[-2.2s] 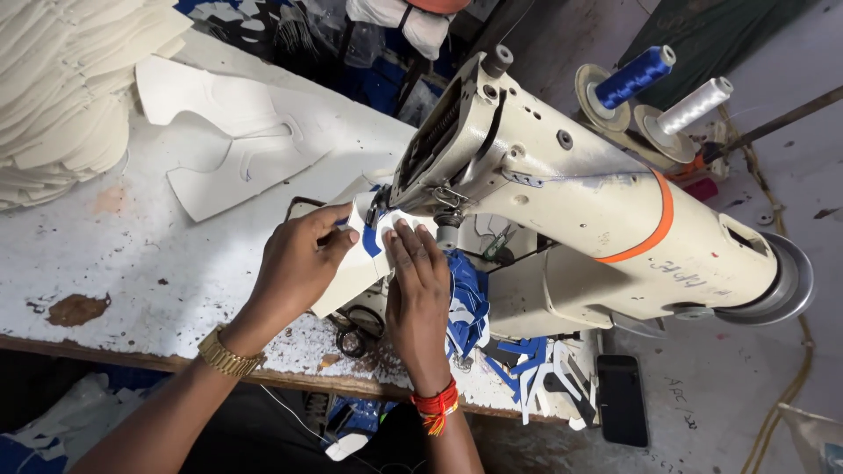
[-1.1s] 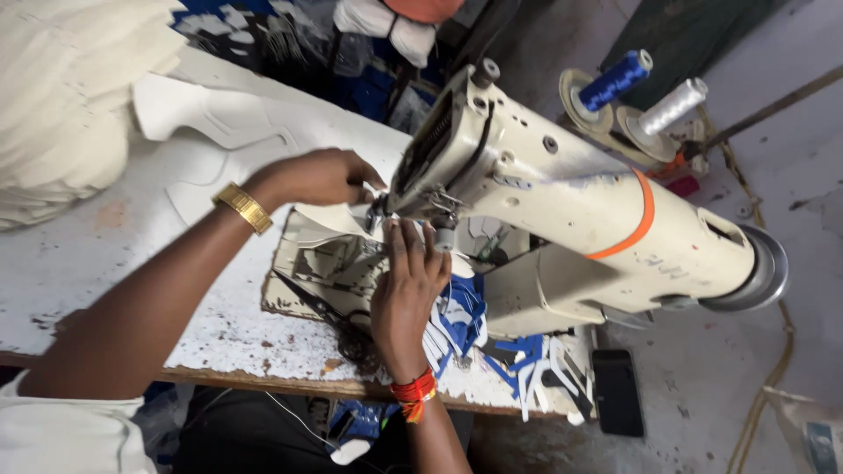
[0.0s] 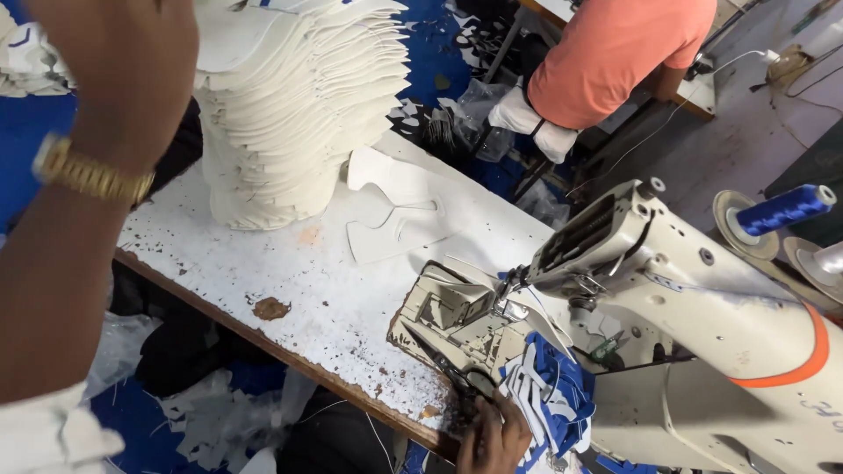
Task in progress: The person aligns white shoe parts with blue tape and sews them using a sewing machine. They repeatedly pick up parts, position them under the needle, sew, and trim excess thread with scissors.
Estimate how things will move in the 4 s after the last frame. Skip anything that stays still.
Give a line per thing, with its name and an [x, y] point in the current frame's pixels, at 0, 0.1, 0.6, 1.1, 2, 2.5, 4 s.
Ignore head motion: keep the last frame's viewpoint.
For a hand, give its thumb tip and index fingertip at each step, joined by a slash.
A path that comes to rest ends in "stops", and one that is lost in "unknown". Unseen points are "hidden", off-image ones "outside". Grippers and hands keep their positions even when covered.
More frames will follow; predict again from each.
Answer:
white shoe upper with blue trim: hidden hidden [310, 252] [301, 246] [365, 331] [367, 322] [352, 322]
white shoe upper with one blue stripe: [242, 25] [239, 32] [216, 197] [188, 197] [306, 74] outside hidden
right hand: [475, 417]/[479, 394] [467, 423]/[470, 397] [361, 306]/[364, 284] [316, 258]/[312, 250] [413, 361]/[412, 350] [405, 361]/[406, 339] [389, 351]/[385, 339]

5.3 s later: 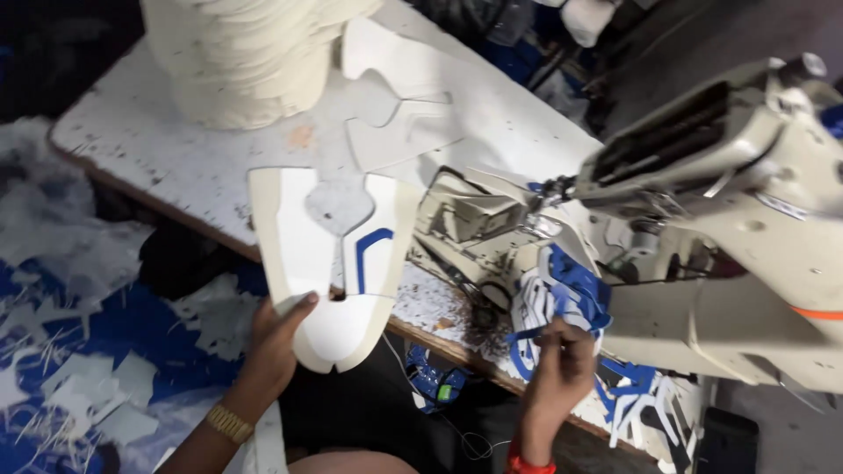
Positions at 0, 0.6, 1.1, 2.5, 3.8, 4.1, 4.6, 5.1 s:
white shoe upper with blue trim: [332, 270] [348, 267] [348, 263] [344, 270] [363, 281] [367, 284] [370, 282] [374, 280]
blue and white trim strip: [529, 340] [328, 254] [328, 250] [327, 256] [362, 261] [368, 264] [372, 260] [374, 261]
left hand: [312, 297]/[310, 286] [324, 293]/[326, 280] [322, 285]/[329, 280] [328, 296]/[330, 283] [349, 309]/[337, 265] [357, 311]/[367, 289] [359, 303]/[368, 288] [359, 304]/[371, 289]
right hand: [557, 331]/[557, 330] [345, 261]/[340, 256] [343, 256]/[334, 250] [347, 242]/[348, 222] [364, 261]/[354, 236] [371, 262]/[363, 237] stops

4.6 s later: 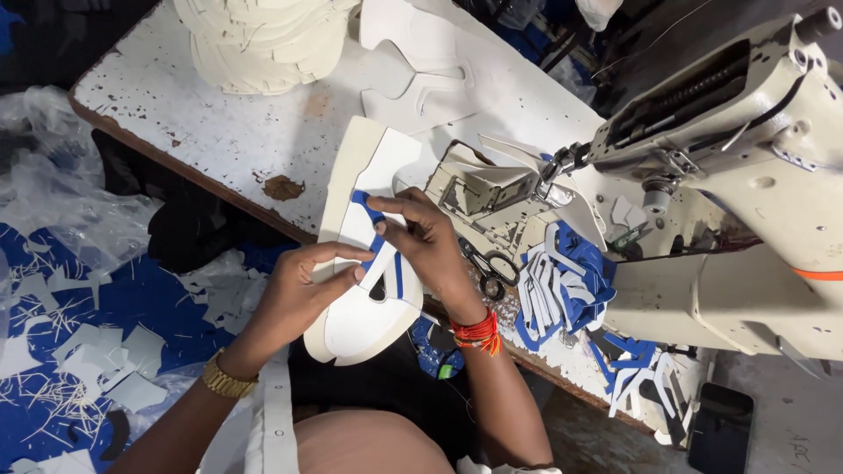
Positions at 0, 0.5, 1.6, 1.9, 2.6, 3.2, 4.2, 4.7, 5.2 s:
white shoe upper with blue trim: [373, 253] [377, 251] [384, 251] [385, 254] [430, 270] [452, 227] [459, 209] [462, 216] [474, 230]
blue and white trim strip: [375, 230] [377, 231] [389, 232] [395, 240] [460, 282] [484, 228] [497, 212] [494, 213] [512, 211]
left hand: [362, 274]/[371, 259] [362, 275]/[373, 260] [375, 278]/[387, 264] [375, 284]/[388, 268] [417, 300]/[445, 292] [461, 223]/[475, 228] [467, 198]/[478, 206] [466, 200]/[476, 209] [485, 222]/[496, 216]
right hand: [378, 230]/[370, 202] [378, 234]/[372, 205] [390, 238]/[383, 207] [396, 243]/[390, 208] [472, 278]/[481, 248] [507, 235]/[522, 213] [506, 230]/[529, 201] [503, 229]/[533, 199] [508, 241]/[537, 203]

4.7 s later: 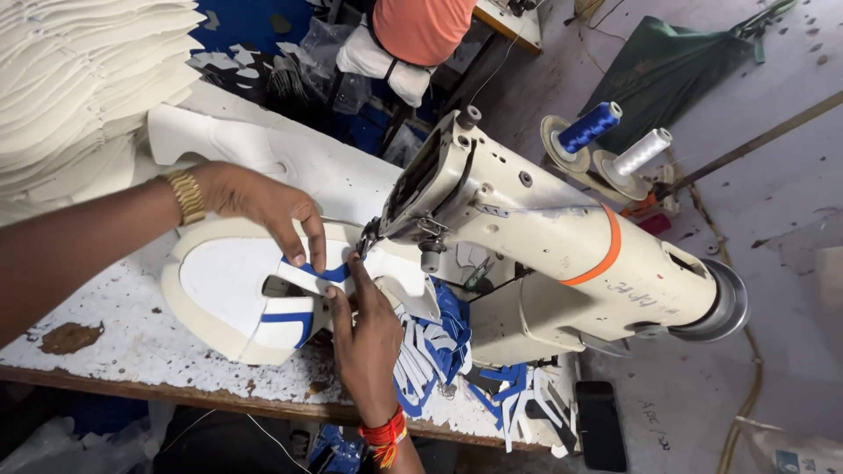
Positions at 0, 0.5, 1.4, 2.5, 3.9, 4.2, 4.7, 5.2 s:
white shoe upper with blue trim: [345, 231] [345, 231] [345, 231] [345, 231] [345, 231] [345, 231] [345, 231] [274, 212]
white shoe upper with blue trim: [296, 286] [314, 298] [356, 290] [365, 286] [369, 276] [362, 271] [362, 257] [334, 257]
blue and white trim strip: [327, 274] [346, 271] [351, 247] [365, 245] [355, 235] [348, 230] [345, 209] [326, 216]
left hand: [296, 270]/[314, 274] [318, 285]/[333, 276] [352, 292]/[359, 277] [355, 280]/[361, 265] [352, 275]/[354, 267] [351, 269]/[349, 264] [347, 257]/[343, 252] [339, 224]/[318, 205]
right hand: [335, 287]/[358, 253] [342, 296]/[361, 256] [370, 292]/[366, 259] [380, 295]/[376, 260] [407, 311]/[438, 285] [406, 303]/[419, 278] [418, 293]/[442, 264] [362, 371]/[363, 331]

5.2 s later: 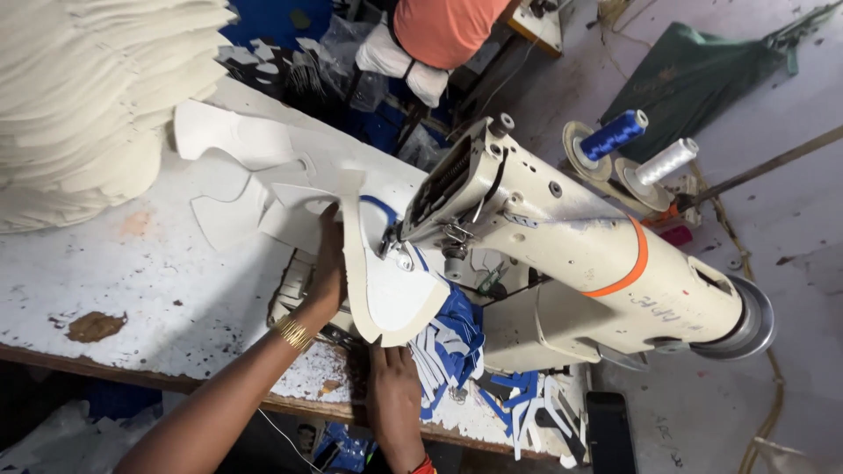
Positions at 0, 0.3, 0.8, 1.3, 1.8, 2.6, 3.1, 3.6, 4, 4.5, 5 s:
white shoe upper with blue trim: [300, 215] [304, 207] [262, 221] [257, 224] [261, 176] [289, 163] stops
white shoe upper with blue trim: [393, 266] [393, 266] [393, 266] [393, 266] [393, 266] [394, 264] [357, 279] [370, 290] [370, 291] [377, 276] [376, 259]
blue and white trim strip: [389, 213] [389, 213] [389, 213] [389, 213] [389, 213] [378, 249] [339, 276] [366, 306] [367, 305] [376, 290] [379, 265]
black-handled scissors: [353, 340] [341, 360] [334, 339] [326, 328] [332, 339] [361, 350] hidden hidden hidden hidden [363, 362]
left hand: [362, 228]/[340, 207] [352, 193]/[354, 191] [315, 259]/[314, 250] [315, 257]/[316, 253] [277, 195]/[285, 193] [375, 231]/[386, 225] [370, 250]/[370, 241] [366, 273]/[368, 252] [361, 294]/[363, 255] [363, 286]/[365, 254] [367, 248]/[372, 228]
right hand: [380, 376]/[383, 335] [361, 402]/[358, 356] [335, 382]/[342, 347] [337, 373]/[337, 329] [349, 388]/[349, 341] [385, 379]/[388, 342] [384, 314]/[391, 272] [398, 301]/[391, 263] [394, 315]/[389, 277] [401, 309]/[392, 275] [406, 291]/[395, 248]

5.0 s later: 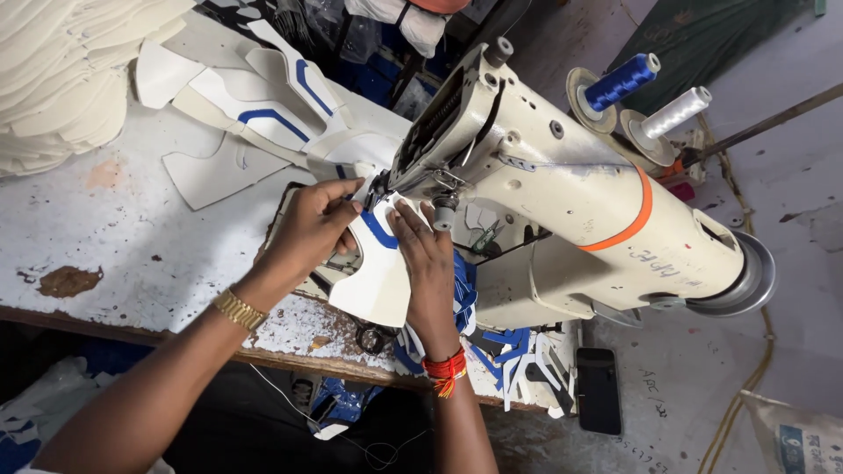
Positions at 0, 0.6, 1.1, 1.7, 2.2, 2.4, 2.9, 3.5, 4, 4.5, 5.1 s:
white shoe upper with blue trim: [369, 217] [365, 215] [368, 217] [372, 211] [380, 196] [376, 180] stops
white shoe upper with one blue stripe: hidden hidden hidden hidden hidden hidden outside outside [225, 318] [244, 313] [250, 303]
blue and white trim strip: [373, 224] [369, 222] [367, 222] [373, 205] [384, 199] [382, 183] stops
left hand: [360, 207]/[366, 186] [373, 193]/[382, 193] [353, 229]/[347, 194] [365, 201]/[370, 181] [368, 195]/[374, 175] [362, 191]/[367, 164] outside outside [164, 375]/[136, 352] [218, 336]/[217, 324] [232, 328]/[231, 310]
right hand: [402, 252]/[389, 207] [395, 264]/[387, 217] [398, 262]/[385, 218] [399, 257]/[396, 211] [402, 260]/[402, 213] [402, 252]/[405, 208] [402, 329]/[408, 305] [327, 360]/[326, 332] [256, 324]/[251, 310] [333, 347]/[321, 336] [435, 279]/[433, 270]

